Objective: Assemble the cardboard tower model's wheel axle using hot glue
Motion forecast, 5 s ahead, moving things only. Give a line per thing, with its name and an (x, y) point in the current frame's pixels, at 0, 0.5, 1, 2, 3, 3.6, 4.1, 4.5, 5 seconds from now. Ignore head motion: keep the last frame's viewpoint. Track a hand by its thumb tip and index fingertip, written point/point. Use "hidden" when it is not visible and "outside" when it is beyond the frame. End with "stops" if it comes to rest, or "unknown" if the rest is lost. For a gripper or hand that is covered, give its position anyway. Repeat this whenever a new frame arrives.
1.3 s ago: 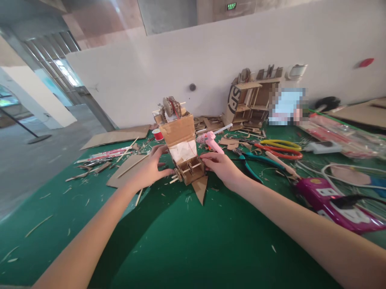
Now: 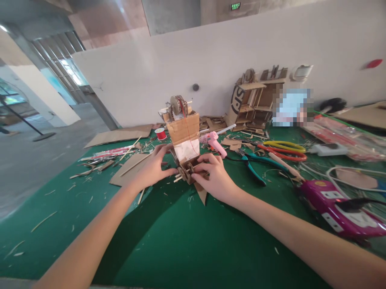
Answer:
pink hot glue gun: (212, 140) (212, 140) (212, 140) (212, 140) (218, 130) (221, 172) (209, 155) (205, 154) (205, 154)
left hand: (178, 170)/(177, 147) (178, 170)/(177, 146) (179, 169)/(177, 147) (175, 172)/(181, 160) (172, 158)/(169, 150) (179, 175)/(174, 181) (181, 175)/(176, 183) stops
right hand: (194, 174)/(193, 176) (194, 171)/(192, 173) (195, 173)/(191, 174) (215, 152)/(221, 157) (219, 139)/(220, 136) (216, 183)/(235, 207) (198, 170)/(205, 165) (200, 166)/(205, 165) (199, 166)/(201, 164)

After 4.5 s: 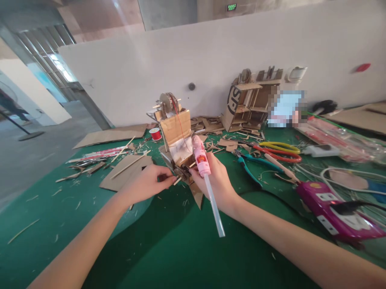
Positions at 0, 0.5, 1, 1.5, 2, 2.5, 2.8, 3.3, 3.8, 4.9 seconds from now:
pink hot glue gun: (200, 157) (200, 156) (204, 155) (206, 157) (203, 153) (204, 155) (214, 147) (211, 150) (212, 151) (216, 170)
left hand: (176, 179)/(170, 187) (178, 180)/(171, 189) (179, 178)/(172, 186) (178, 177)/(173, 184) (179, 179)/(174, 186) (177, 178)/(173, 185) (165, 170)/(156, 180) (182, 177)/(176, 169) (180, 174)/(173, 165) (185, 175)/(183, 158)
right hand: (196, 169)/(201, 168) (195, 169)/(196, 167) (197, 169)/(200, 165) (199, 171)/(202, 167) (195, 167)/(201, 164) (195, 169)/(201, 165) (201, 158)/(207, 154) (197, 160)/(202, 158) (197, 160)/(202, 159) (211, 176)/(218, 184)

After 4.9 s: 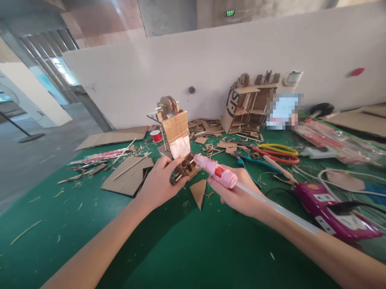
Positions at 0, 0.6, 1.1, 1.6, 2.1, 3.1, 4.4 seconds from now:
pink hot glue gun: (216, 171) (205, 182) stops
right hand: (210, 178)/(218, 185) (206, 189)/(215, 193) stops

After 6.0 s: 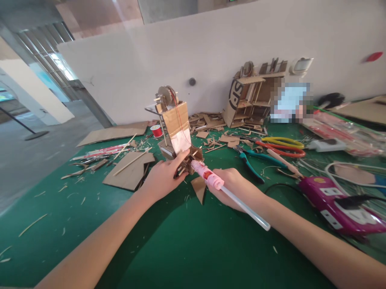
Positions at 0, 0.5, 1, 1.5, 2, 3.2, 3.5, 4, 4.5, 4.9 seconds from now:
pink hot glue gun: (207, 174) (207, 174) (210, 175) (208, 173) (208, 173) (213, 175) (220, 177) (246, 149) (230, 145) (221, 144)
right hand: (210, 184)/(218, 188) (209, 183)/(218, 188) (212, 182)/(219, 188) (210, 182)/(218, 187) (210, 183)/(218, 188) (210, 182)/(219, 190) (213, 184)/(219, 190) (226, 153)/(224, 154) (213, 150)/(214, 151) (206, 156)/(209, 151)

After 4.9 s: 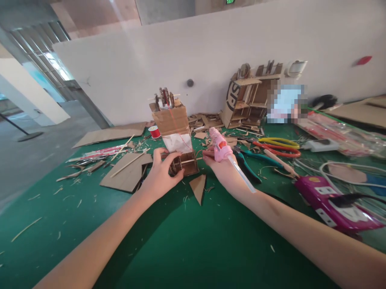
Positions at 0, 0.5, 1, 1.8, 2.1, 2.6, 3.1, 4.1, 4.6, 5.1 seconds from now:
pink hot glue gun: (220, 144) (215, 146) (214, 147) (214, 147) (214, 147) (214, 147) (221, 149) (214, 151) stops
right hand: (204, 157)/(207, 151) (202, 159)/(204, 157) (202, 159)/(204, 157) (203, 159)/(203, 158) (202, 160)/(203, 159) (203, 160)/(204, 158) (208, 156)/(208, 157) (203, 160)/(204, 163) stops

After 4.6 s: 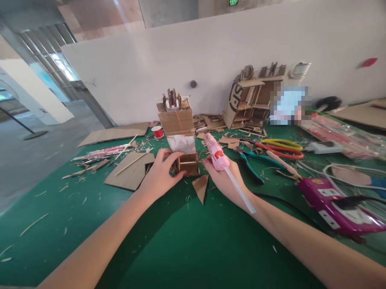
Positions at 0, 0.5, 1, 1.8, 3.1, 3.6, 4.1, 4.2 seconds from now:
pink hot glue gun: (216, 152) (216, 152) (216, 153) (211, 163) (251, 152) (207, 170) (200, 170) (199, 170)
left hand: (181, 169)/(182, 156) (179, 167)/(181, 157) (180, 170)/(181, 156) (182, 169)/(181, 157) (175, 166)/(176, 152) (167, 161)/(170, 152) (176, 169)/(179, 157) (175, 169)/(179, 158)
right hand: (206, 161)/(206, 164) (205, 161)/(206, 163) (206, 161)/(207, 162) (203, 172)/(209, 180) (229, 156)/(229, 161) (201, 181)/(208, 194) (194, 179)/(199, 192) (194, 179)/(199, 192)

